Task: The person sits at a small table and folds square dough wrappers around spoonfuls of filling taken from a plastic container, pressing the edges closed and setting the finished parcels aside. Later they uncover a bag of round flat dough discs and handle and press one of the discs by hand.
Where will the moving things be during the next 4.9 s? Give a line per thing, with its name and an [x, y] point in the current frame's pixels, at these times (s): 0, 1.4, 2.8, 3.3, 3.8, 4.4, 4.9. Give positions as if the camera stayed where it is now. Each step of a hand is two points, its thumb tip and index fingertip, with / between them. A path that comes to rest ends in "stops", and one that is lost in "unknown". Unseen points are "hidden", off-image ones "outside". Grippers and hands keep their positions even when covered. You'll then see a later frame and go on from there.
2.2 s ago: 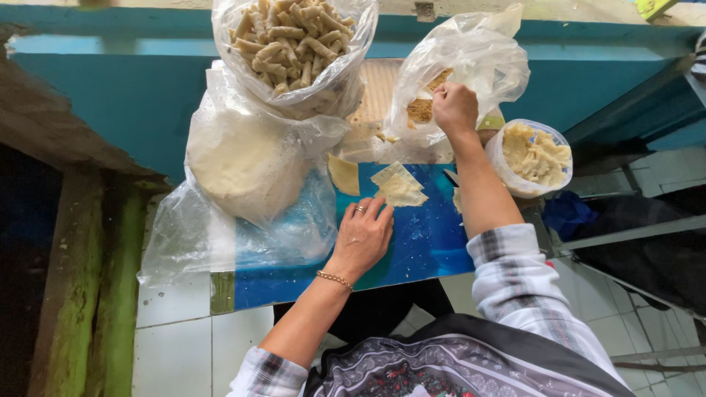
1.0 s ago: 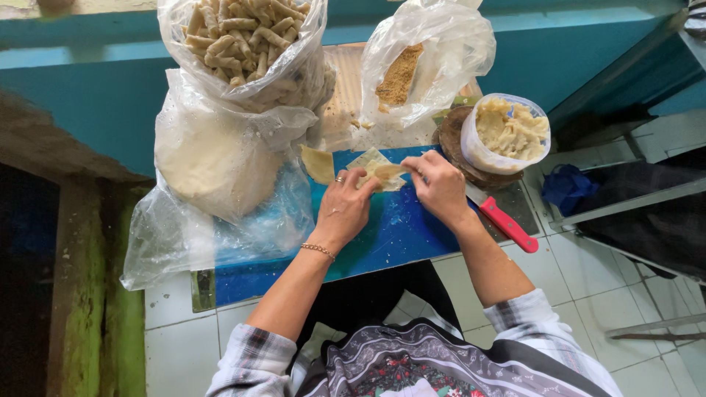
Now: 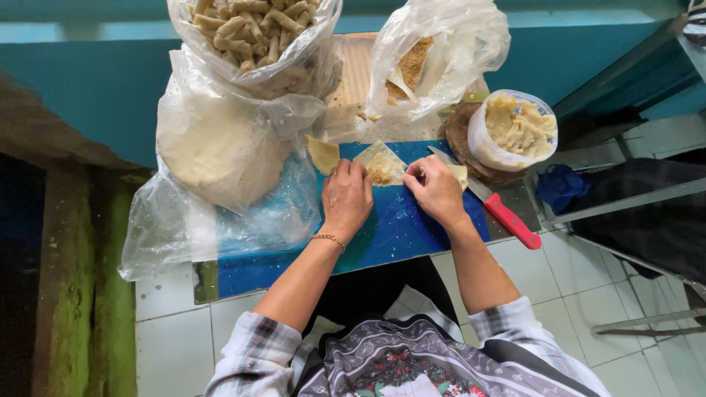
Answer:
thin dough wrapper: [383, 170] [375, 156] [389, 209] [389, 218] [389, 211] [389, 211] [389, 163]
left hand: [368, 178]/[362, 177] [357, 174]/[363, 159] [381, 217]/[377, 216] [383, 224]/[380, 225] [387, 223]/[386, 220] [380, 215]/[385, 209] [377, 164]/[376, 165]
right hand: [404, 176]/[410, 175] [381, 162]/[380, 158] [391, 225]/[391, 217] [393, 222]/[398, 219] [392, 216]/[396, 210] [398, 220]/[396, 207] [401, 171]/[402, 161]

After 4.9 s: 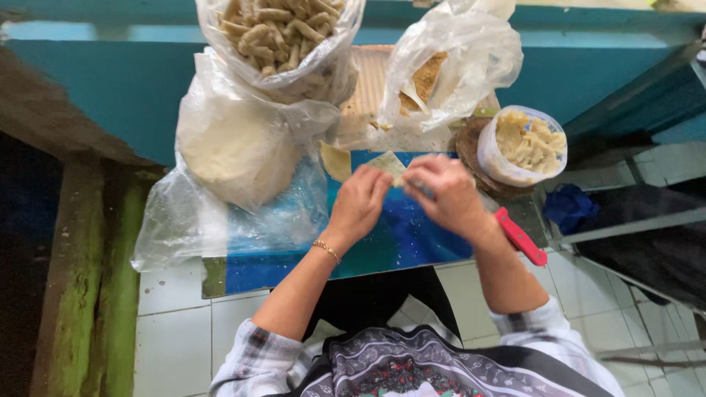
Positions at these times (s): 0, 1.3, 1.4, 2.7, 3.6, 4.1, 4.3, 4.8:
white plastic spoon: [411, 94] [411, 94] [411, 94] [431, 89] [441, 106] [437, 87] [452, 96] [418, 187]
thin dough wrapper: [387, 164] [403, 197] stops
left hand: [385, 181]/[385, 182] [378, 204]/[377, 195] [383, 207]/[379, 200] [390, 209]/[381, 211] [379, 209]/[379, 201] [381, 204]/[379, 202] [381, 203]/[380, 201] [382, 202]/[389, 190]
right hand: [409, 190]/[410, 181] [417, 189]/[418, 184] [420, 185]/[421, 182] [450, 92]/[448, 93] [459, 117]/[458, 112] [453, 84]/[452, 88] [468, 97]/[468, 98] [433, 185]/[432, 182]

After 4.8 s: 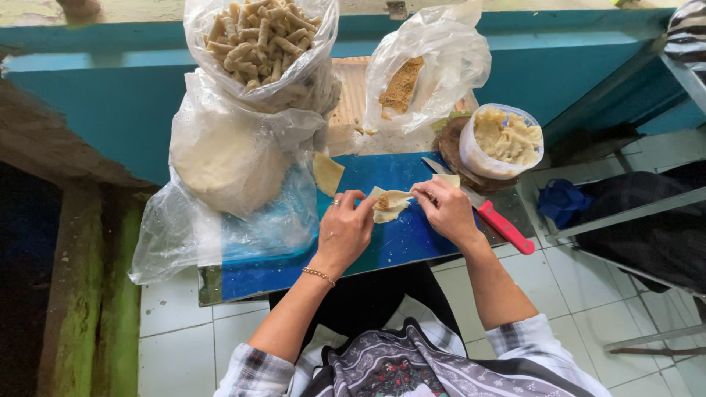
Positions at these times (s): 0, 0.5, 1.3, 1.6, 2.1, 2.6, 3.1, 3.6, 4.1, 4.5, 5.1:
white plastic spoon: [398, 197] [410, 169] [397, 92] stops
left hand: [367, 213]/[373, 201] [363, 218]/[366, 204] [368, 210]/[361, 211] [374, 212]/[370, 204] [372, 212]/[374, 209] [374, 224]/[374, 223] [379, 232]/[378, 222] [379, 226]/[379, 226] [379, 226]/[380, 226] [377, 228]/[380, 226] [379, 219]/[377, 218]
right hand: [415, 194]/[414, 191] [429, 166]/[426, 168] [399, 208]/[406, 203] [393, 206]/[401, 194] [382, 217]/[382, 204] [381, 226]/[387, 219] [383, 218]/[387, 216] [506, 176]/[515, 160] [512, 164]/[517, 155] [403, 212]/[378, 200] [385, 224]/[389, 216]

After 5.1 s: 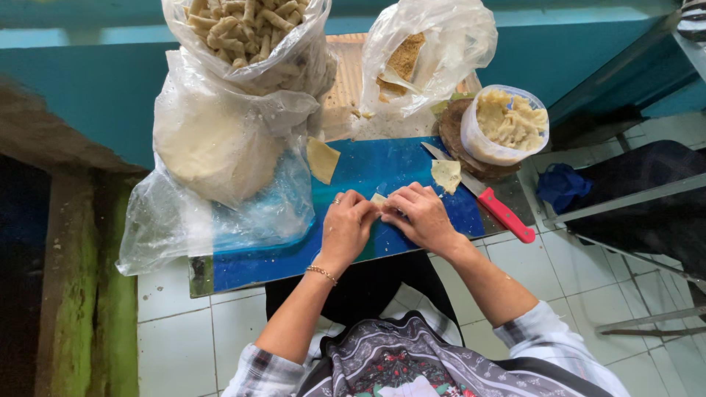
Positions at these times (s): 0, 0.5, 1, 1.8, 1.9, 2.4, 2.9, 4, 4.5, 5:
thin dough wrapper: [322, 160] [322, 160] [322, 160] [322, 160] [322, 160] [322, 160] [322, 160] [322, 160] [327, 162] [368, 170]
left hand: [377, 213]/[374, 211] [370, 212]/[370, 212] [359, 215]/[365, 207] [363, 216]/[362, 212] [367, 218]/[367, 206] [374, 200]/[370, 194] [373, 197]/[370, 184] [377, 199]/[379, 195] [389, 211]/[381, 209] [362, 180]/[359, 178]
right hand: [382, 217]/[387, 209] [385, 208]/[389, 203] [386, 217]/[387, 209] [384, 212]/[386, 208] [385, 208]/[387, 205] [382, 204]/[384, 195] [383, 201]/[383, 189] [306, 119]/[310, 116] [329, 181]/[331, 153] [382, 174]/[376, 166]

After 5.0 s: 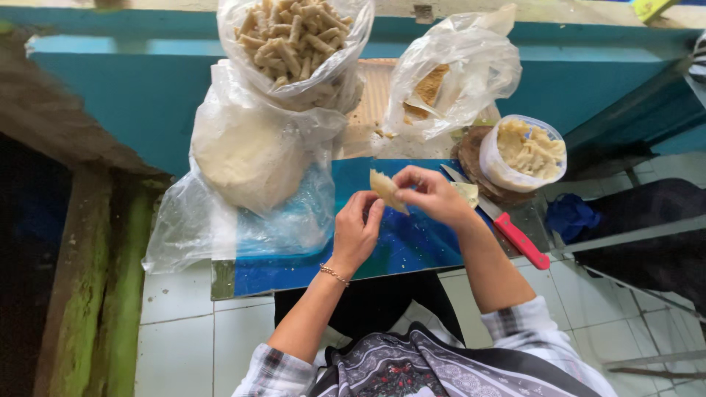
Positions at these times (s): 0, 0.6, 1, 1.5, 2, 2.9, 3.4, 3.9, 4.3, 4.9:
thin dough wrapper: [386, 191] [382, 226] [385, 230] [390, 233] [384, 236] [369, 229] [369, 231] [372, 230] [392, 222] [368, 234]
left hand: [380, 201]/[377, 198] [380, 230]/[383, 234] [381, 237]/[384, 235] [382, 239]/[381, 239] [390, 242]/[380, 244] [368, 231]/[366, 233] [371, 231]/[368, 234] [373, 232]/[370, 234] [390, 232]/[389, 230] [362, 234]/[360, 236]
right hand: [399, 196]/[393, 187] [389, 237]/[389, 222] [391, 239]/[391, 227] [400, 231]/[392, 229] [394, 237]/[392, 235] [416, 189]/[409, 182] [403, 194]/[400, 185] [572, 326]/[654, 295] [399, 235]/[395, 227] [392, 222]/[397, 200]

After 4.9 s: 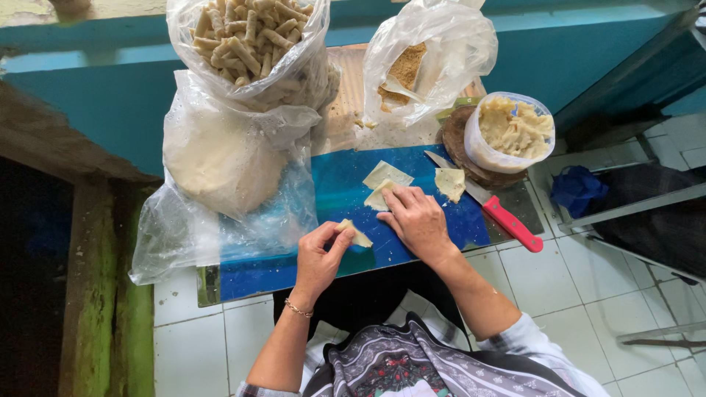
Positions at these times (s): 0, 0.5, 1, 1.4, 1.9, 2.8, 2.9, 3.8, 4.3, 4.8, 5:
thin dough wrapper: [354, 233] [379, 231] [395, 233] [391, 221] [396, 214] stops
left hand: [350, 232]/[350, 233] [375, 235]/[376, 227] [382, 240]/[378, 238] [375, 231]/[372, 225] [373, 233]/[376, 224] [378, 224]/[378, 218] [378, 225]/[378, 218] [377, 226]/[379, 219] stops
right hand: [381, 216]/[385, 193] [394, 201]/[394, 191] [406, 226]/[405, 220] [393, 210]/[395, 204] [479, 184]/[494, 156] [509, 170]/[523, 151] [509, 170]/[521, 154] [459, 196]/[438, 185] [419, 192]/[384, 189] [416, 151]/[394, 138] [410, 198]/[389, 186]

